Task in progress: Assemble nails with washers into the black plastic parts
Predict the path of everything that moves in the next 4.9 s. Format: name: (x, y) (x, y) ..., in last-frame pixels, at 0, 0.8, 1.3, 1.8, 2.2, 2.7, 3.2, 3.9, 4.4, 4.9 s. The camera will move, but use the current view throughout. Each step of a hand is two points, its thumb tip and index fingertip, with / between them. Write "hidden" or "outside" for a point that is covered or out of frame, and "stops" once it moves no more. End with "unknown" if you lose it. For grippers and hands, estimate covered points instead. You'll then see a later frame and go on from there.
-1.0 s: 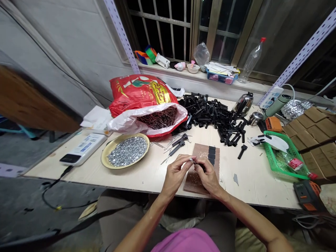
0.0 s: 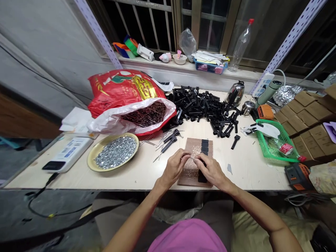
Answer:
black plastic part with nail: (202, 164) (206, 174) hidden hidden hidden (255, 162) stops
thin metal nail: hidden hidden hidden hidden hidden (214, 138) (156, 143) (153, 146) (132, 144) (144, 144)
left hand: (192, 155)/(190, 156) (191, 155)/(195, 151) (191, 156)/(194, 156) (193, 155)/(195, 160) (168, 150)/(165, 152) (164, 150)/(164, 149) (134, 148)/(136, 143) (118, 150)/(123, 154) (122, 141)/(125, 145) (131, 140)/(133, 143)
right hand: (194, 160)/(194, 165) (195, 163)/(197, 168) (199, 159)/(197, 165) (198, 159)/(196, 160) (243, 158)/(241, 159) (216, 141)/(211, 139) (172, 144)/(160, 144) (157, 147)/(156, 148) (139, 146)/(135, 145) (149, 145)/(150, 145)

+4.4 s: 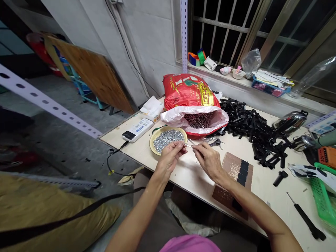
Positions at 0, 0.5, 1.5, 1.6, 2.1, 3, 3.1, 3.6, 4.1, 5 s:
thin metal nail: (189, 146) (199, 151) (206, 154) (206, 154) (206, 156) (212, 158) (214, 159) (249, 168) (246, 166) (244, 186)
left hand: (186, 142)/(183, 144) (196, 145)/(192, 146) (206, 152)/(201, 151) (206, 152)/(201, 151) (208, 155)/(203, 154) (215, 159)/(210, 155) (217, 160)/(213, 159) (229, 175)/(223, 162) (225, 186)/(223, 169) (221, 182)/(222, 168)
right hand: (194, 150)/(189, 147) (203, 153)/(200, 152) (209, 154)/(210, 156) (209, 154)/(211, 158) (207, 156)/(209, 158) (214, 157)/(211, 160) (215, 160)/(213, 162) (253, 173)/(249, 171) (251, 167)/(248, 168) (252, 186)/(248, 185)

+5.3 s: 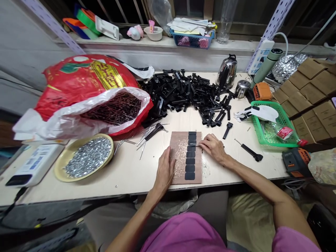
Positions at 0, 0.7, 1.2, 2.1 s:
thin metal nail: (193, 145) (191, 169) hidden hidden
right hand: (199, 145)/(199, 146) (197, 171)/(198, 174) (177, 184)/(174, 193) (138, 141)/(137, 141)

